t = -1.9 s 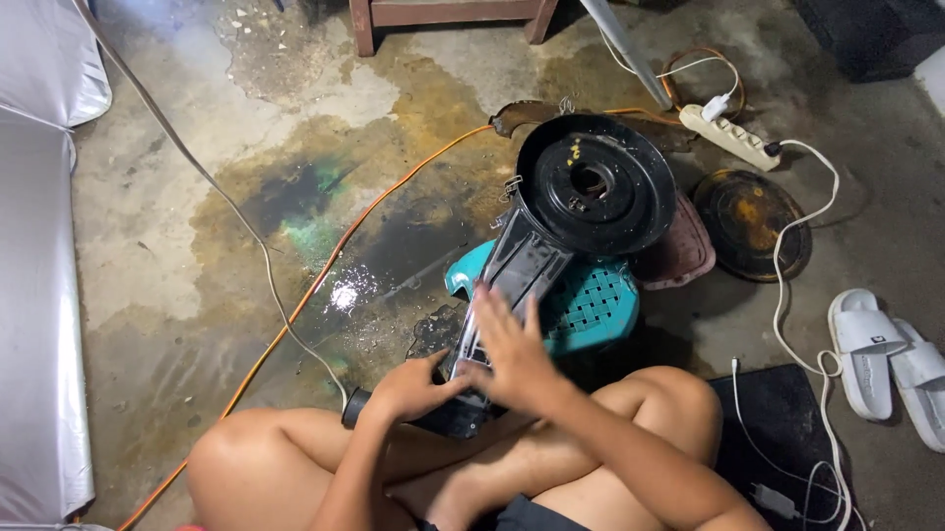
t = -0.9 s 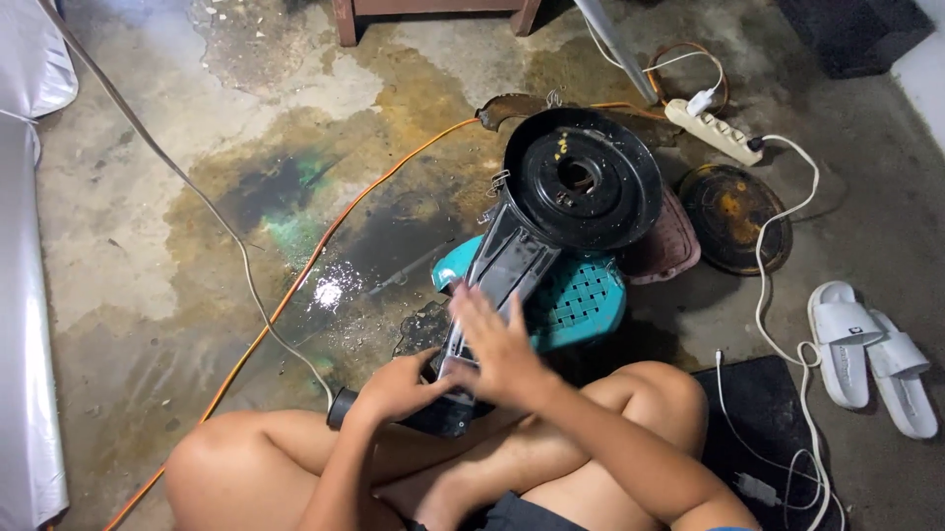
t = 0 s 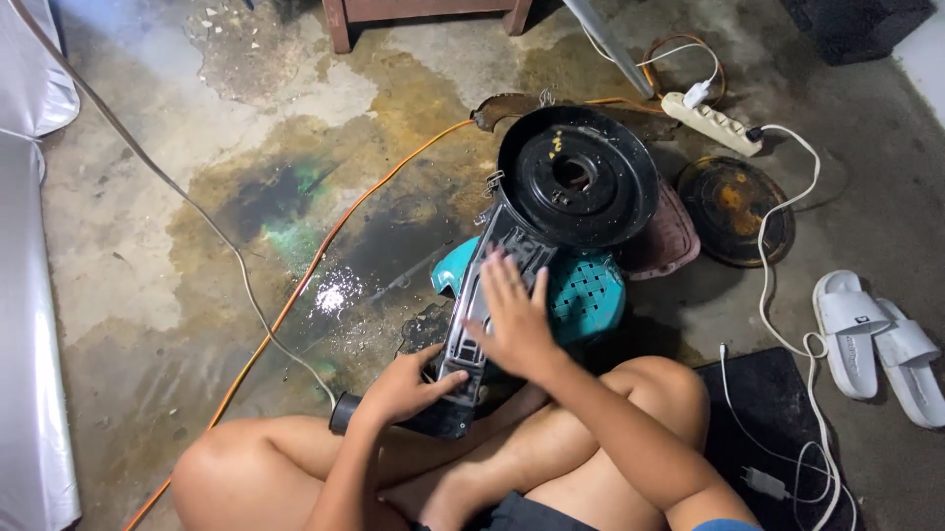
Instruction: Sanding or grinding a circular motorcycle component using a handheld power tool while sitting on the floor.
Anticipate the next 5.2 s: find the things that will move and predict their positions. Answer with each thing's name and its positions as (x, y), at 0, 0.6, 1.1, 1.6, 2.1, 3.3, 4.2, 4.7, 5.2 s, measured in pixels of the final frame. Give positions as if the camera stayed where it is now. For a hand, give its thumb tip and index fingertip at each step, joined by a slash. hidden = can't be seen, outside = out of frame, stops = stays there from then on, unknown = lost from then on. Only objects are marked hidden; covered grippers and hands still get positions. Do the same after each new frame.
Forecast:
right hand: (459, 320)/(483, 266) (441, 360)/(459, 299) (436, 368)/(449, 305) (457, 323)/(472, 273) (469, 304)/(491, 255) (449, 335)/(474, 282) (464, 314)/(501, 266) (468, 320)/(500, 271) (511, 303)/(488, 286)

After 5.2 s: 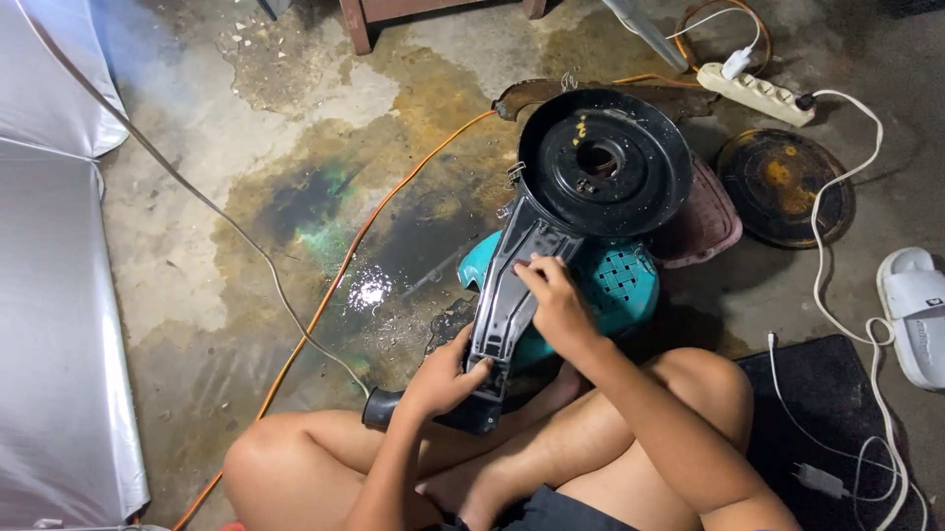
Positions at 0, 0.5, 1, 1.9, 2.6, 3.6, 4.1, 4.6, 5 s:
left hand: (487, 366)/(475, 326) (488, 362)/(475, 329) (479, 365)/(469, 332) (499, 383)/(471, 336) (499, 382)/(472, 337) (504, 384)/(476, 339) (504, 387)/(474, 339) (506, 386)/(475, 340) (497, 382)/(469, 337)
right hand: (540, 289)/(516, 272) (483, 316)/(490, 261) (459, 378)/(455, 305) (468, 365)/(459, 299) (470, 335)/(454, 307) (498, 282)/(497, 242) (470, 339)/(452, 299) (490, 277)/(474, 241) (489, 264)/(478, 231)

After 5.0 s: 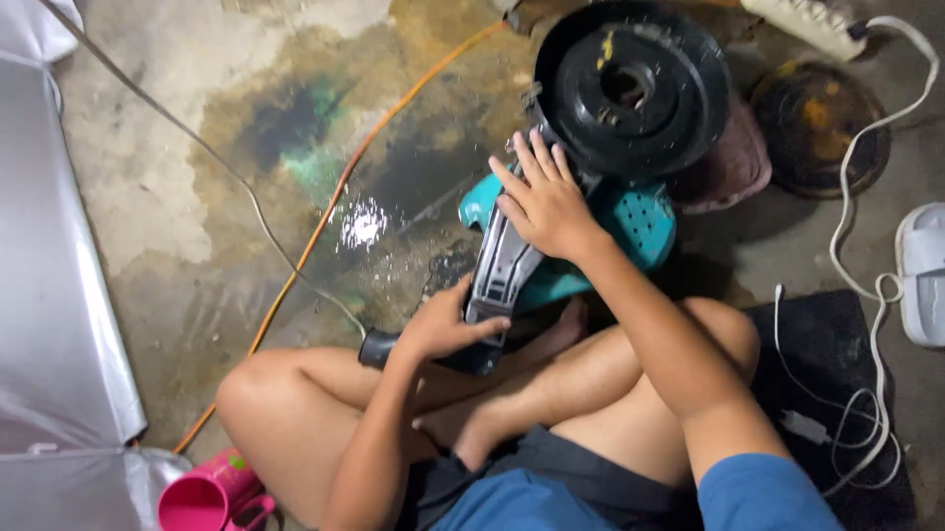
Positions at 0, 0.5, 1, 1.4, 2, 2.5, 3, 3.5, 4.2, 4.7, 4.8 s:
right hand: (500, 200)/(490, 163) (479, 283)/(454, 250) (515, 224)/(503, 184) (511, 232)/(495, 197) (523, 246)/(510, 206) (501, 303)/(480, 270) (523, 253)/(511, 214) (502, 297)/(481, 264) (499, 306)/(482, 271) (538, 247)/(534, 207) (527, 259)/(518, 218)

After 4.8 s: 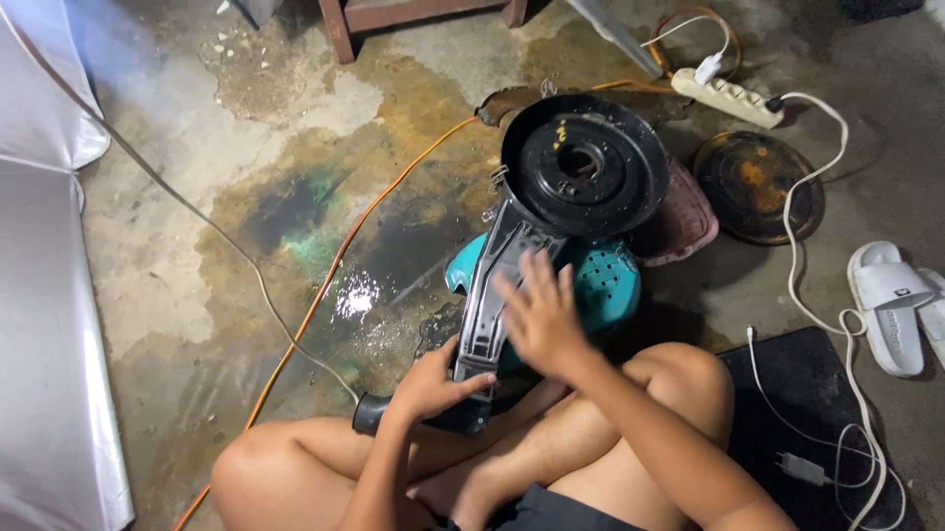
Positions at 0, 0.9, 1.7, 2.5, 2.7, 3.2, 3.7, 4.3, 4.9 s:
right hand: (505, 313)/(494, 276) (483, 332)/(470, 303) (486, 317)/(473, 280) (476, 343)/(468, 300) (476, 344)/(468, 301) (492, 307)/(487, 268) (493, 303)/(490, 263) (498, 295)/(495, 256) (489, 303)/(480, 266)

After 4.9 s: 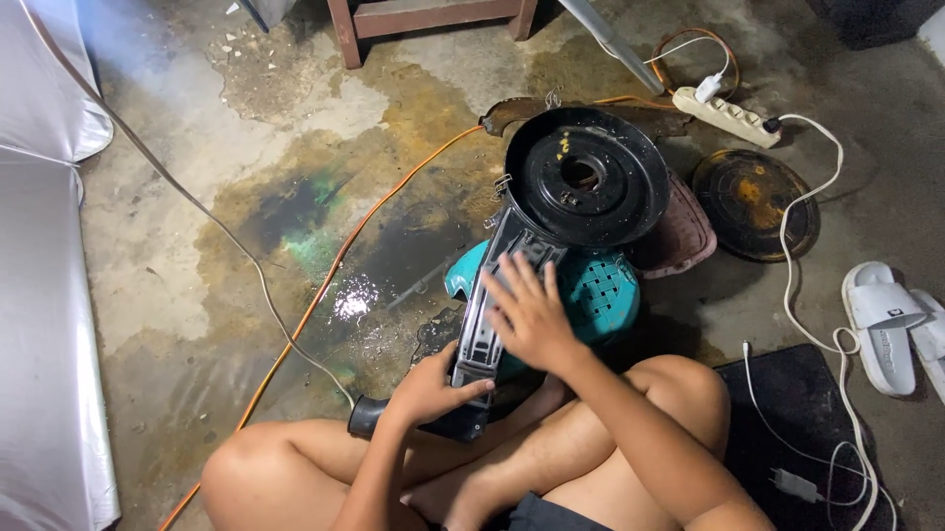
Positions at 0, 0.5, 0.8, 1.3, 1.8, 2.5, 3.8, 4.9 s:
right hand: (490, 311)/(482, 274) (502, 290)/(497, 252) (507, 290)/(502, 251) (490, 331)/(475, 294) (504, 305)/(497, 269) (502, 307)/(492, 270) (490, 335)/(484, 295) (490, 334)/(483, 295)

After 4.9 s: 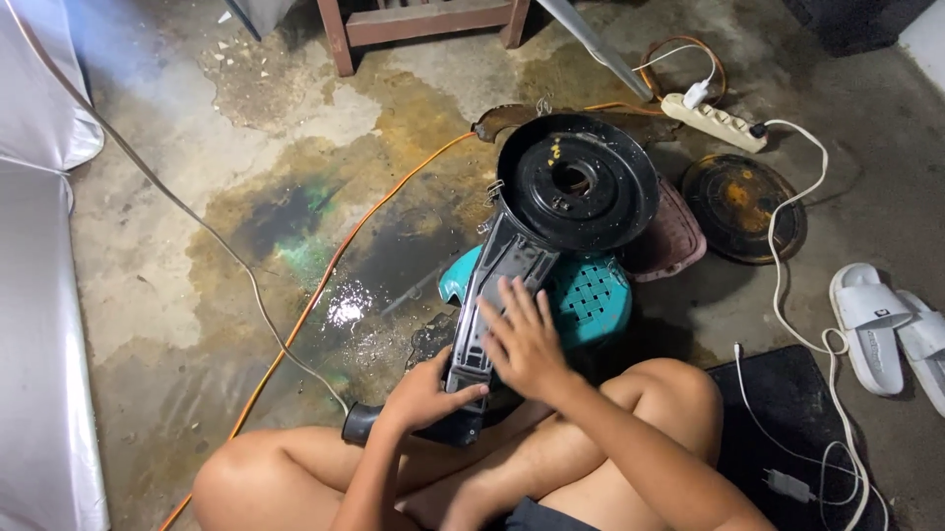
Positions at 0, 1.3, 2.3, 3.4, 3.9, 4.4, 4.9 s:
right hand: (485, 338)/(477, 300) (499, 309)/(499, 269) (497, 304)/(496, 266) (479, 325)/(467, 288) (494, 301)/(494, 262) (479, 331)/(472, 292) (482, 328)/(475, 289)

